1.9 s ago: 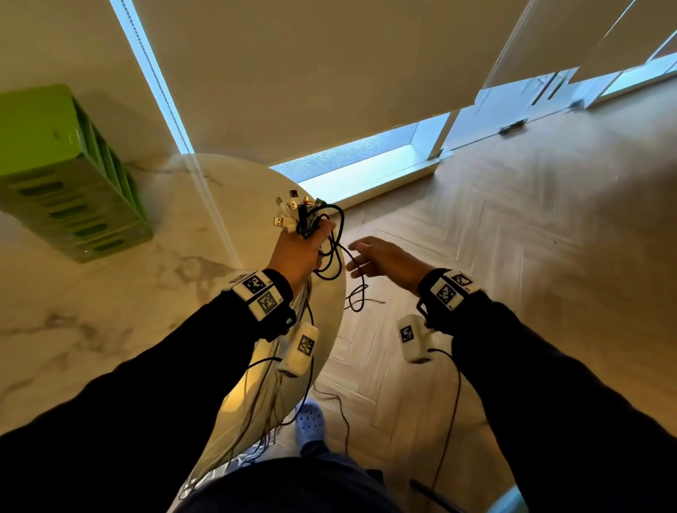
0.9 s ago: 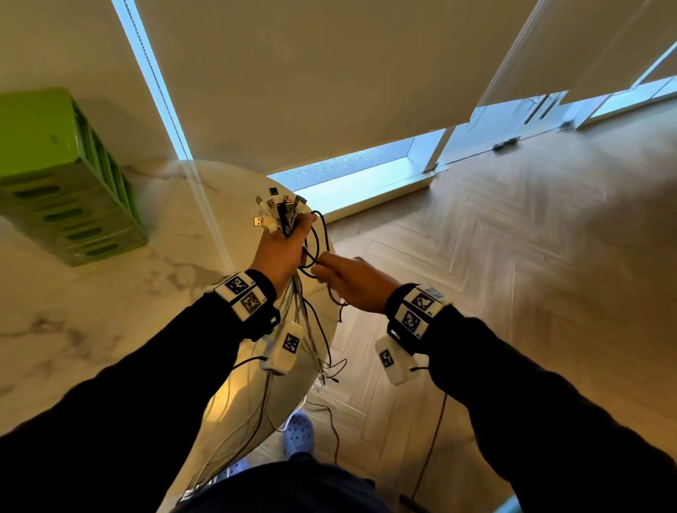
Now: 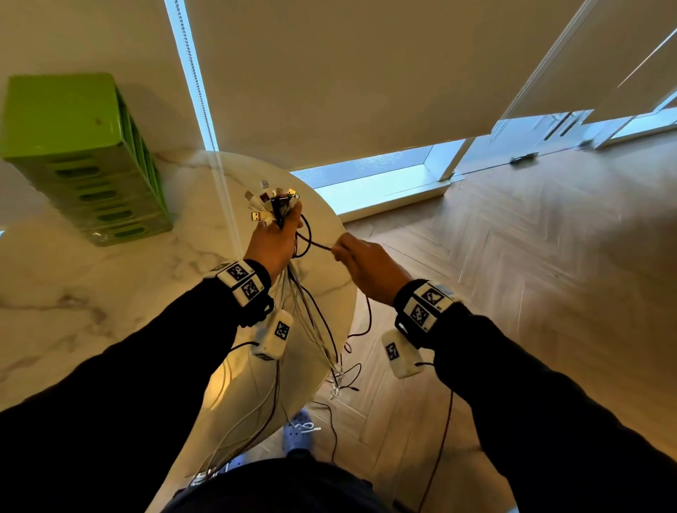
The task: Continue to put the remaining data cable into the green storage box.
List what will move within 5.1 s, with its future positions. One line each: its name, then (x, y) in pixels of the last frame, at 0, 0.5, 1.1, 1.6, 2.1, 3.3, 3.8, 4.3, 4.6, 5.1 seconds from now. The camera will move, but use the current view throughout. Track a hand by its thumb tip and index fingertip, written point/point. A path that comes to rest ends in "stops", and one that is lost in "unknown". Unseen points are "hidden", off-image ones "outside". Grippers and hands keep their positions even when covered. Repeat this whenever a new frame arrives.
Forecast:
bundle of white and black data cables: (284, 238) (288, 235) (286, 237) (265, 239) (111, 239) outside outside outside outside outside
left hand: (297, 201)/(302, 230) (305, 202)/(304, 229) (297, 200)/(296, 223) (281, 204)/(290, 230) (99, 172)/(125, 188) outside outside outside outside outside
right hand: (335, 248)/(337, 255) (317, 288)/(320, 242) (393, 315)/(401, 311) (258, 268)/(252, 271) (114, 271)/(131, 263) outside outside outside outside outside

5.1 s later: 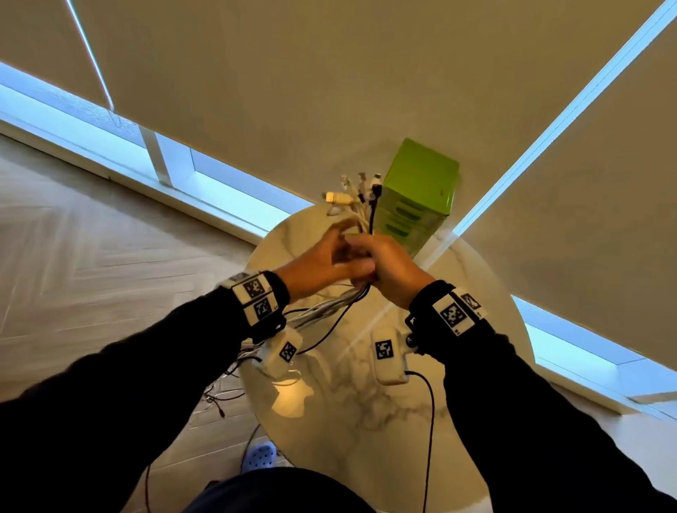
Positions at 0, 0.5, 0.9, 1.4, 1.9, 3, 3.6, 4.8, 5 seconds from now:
bundle of white and black data cables: (354, 286) (388, 296) (401, 310) (361, 294) (348, 284) (364, 279) (389, 262) (380, 275) (383, 280)
left hand: (372, 265)/(366, 234) (384, 322)/(372, 327) (371, 308)/(365, 318) (359, 278)/(351, 276) (324, 290)/(313, 298) (357, 252)/(381, 253) (373, 311)/(375, 302) (365, 293)/(354, 295) (373, 287)/(370, 281)
right hand: (350, 242)/(352, 254) (369, 220)/(370, 241) (390, 256)/(388, 274) (365, 262)/(342, 277) (346, 295)/(347, 299) (333, 302)/(334, 281) (366, 263)/(366, 281) (355, 301)/(368, 294) (364, 310)/(368, 305)

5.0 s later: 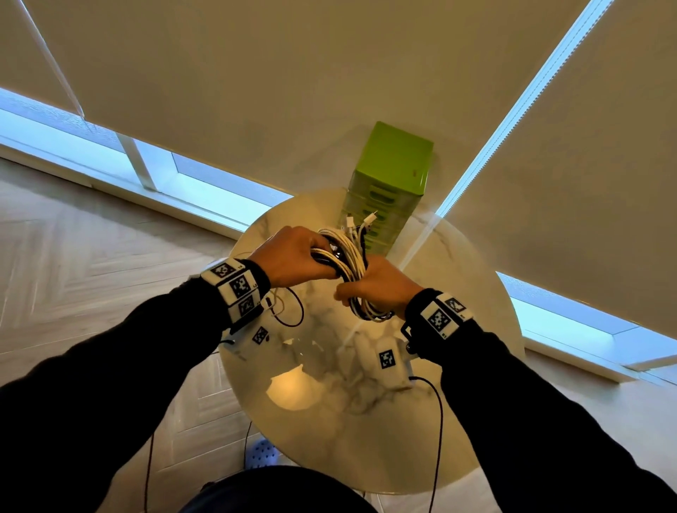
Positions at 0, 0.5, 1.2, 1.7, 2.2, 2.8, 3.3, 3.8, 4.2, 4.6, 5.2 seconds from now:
bundle of white and black data cables: (351, 264) (367, 260) (359, 267) (382, 262) (405, 246) (418, 235) (414, 228) (411, 241) (384, 253) (374, 271) (386, 262)
left hand: (341, 272)/(338, 266) (322, 243)/(323, 246) (347, 241)/(365, 248) (369, 243)/(374, 230) (352, 287)/(365, 262) (320, 273)/(333, 272) (356, 239)/(384, 255) (364, 227)/(365, 239) (359, 217)/(369, 243) (362, 217)/(364, 246) (373, 245)/(375, 259)
right hand: (335, 295)/(338, 290) (355, 281)/(355, 287) (327, 287)/(336, 264) (359, 276)/(354, 261) (380, 254)/(377, 256) (393, 245)/(394, 245) (386, 232)/(385, 237) (390, 251)/(393, 258) (362, 267)/(358, 250) (345, 300)/(337, 281) (363, 284)/(358, 274)

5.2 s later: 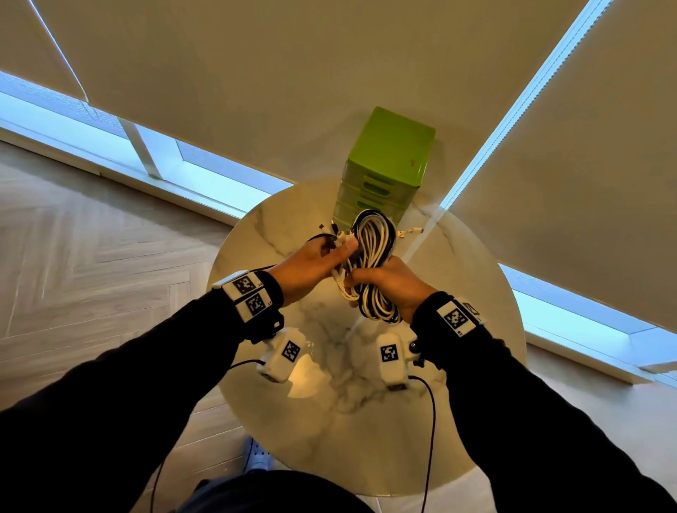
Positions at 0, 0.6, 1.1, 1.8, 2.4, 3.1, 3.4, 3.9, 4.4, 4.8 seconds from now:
bundle of white and black data cables: (371, 260) (364, 261) (369, 264) (358, 272) (392, 248) (358, 268) (361, 268) (360, 278) (392, 243) (396, 238)
left hand: (357, 242)/(361, 256) (338, 265)/(340, 270) (316, 246)/(326, 265) (337, 246)/(358, 252) (336, 266)/(341, 276) (323, 228)/(341, 251) (322, 221)/(342, 238) (334, 231)/(345, 239) (341, 260)/(351, 296) (339, 272)/(319, 292)
right hand: (346, 283)/(343, 272) (328, 283)/(331, 268) (337, 288)/(339, 277) (327, 291)/(327, 280) (358, 255)/(361, 260) (331, 287)/(327, 269) (332, 286)/(329, 272) (328, 299)/(325, 281) (357, 251)/(364, 243) (364, 238)/(359, 246)

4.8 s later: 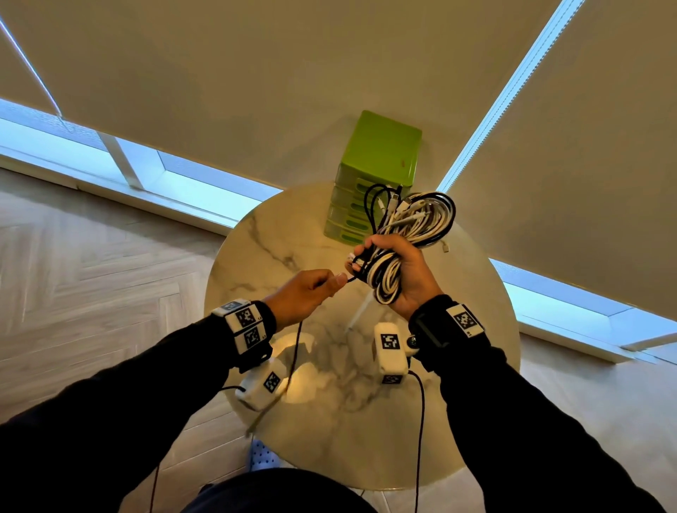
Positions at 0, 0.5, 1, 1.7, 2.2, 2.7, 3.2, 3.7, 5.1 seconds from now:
bundle of white and black data cables: (400, 237) (374, 250) (373, 263) (385, 255) (414, 249) (427, 255) (388, 271) (376, 285) (400, 279)
left hand: (346, 273)/(328, 294) (343, 242)/(337, 255) (332, 236)/(353, 245) (340, 213)/(354, 225) (355, 269)/(359, 290) (352, 289)/(335, 304) (355, 266)/(346, 255) (347, 268)/(352, 246) (348, 262)/(354, 263)
right hand: (369, 239)/(366, 246) (351, 273)/(351, 267) (355, 287)/(354, 287) (357, 268)/(362, 250) (386, 251)/(374, 251) (398, 264)/(396, 268) (370, 287)/(369, 282) (352, 298)/(353, 283) (382, 288)/(383, 282)

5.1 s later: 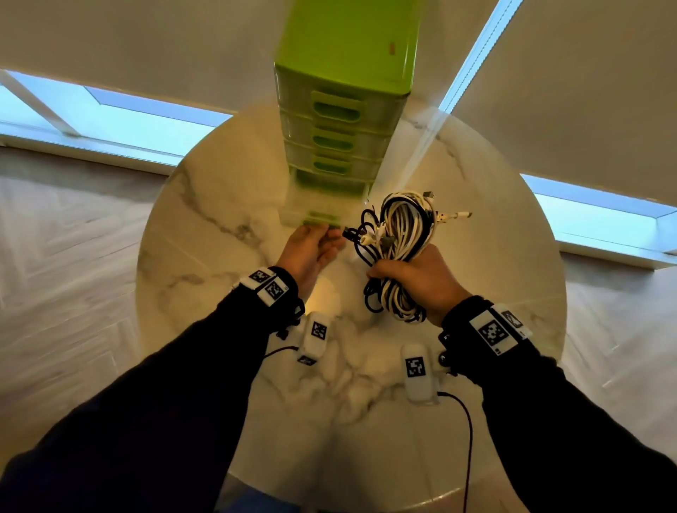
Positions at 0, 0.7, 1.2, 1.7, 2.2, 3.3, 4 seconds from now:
bundle of white and black data cables: (398, 252) (371, 272) (317, 214) (313, 218) (313, 218) (317, 220) (312, 223)
translucent drawer with green handle: (320, 205) (318, 242) (314, 237) stops
left hand: (323, 223)/(333, 223) (306, 277)/(313, 284) (279, 252)/(278, 227) (278, 220)/(282, 209) (327, 200)/(301, 211) (314, 217)/(317, 187) (315, 207)/(326, 189)
right hand: (371, 268)/(373, 258) (347, 298)/(351, 287) (287, 226)/(308, 224) (291, 208)/(312, 213) (303, 216)/(319, 218) (315, 220)/(333, 202) (324, 218)/(343, 188)

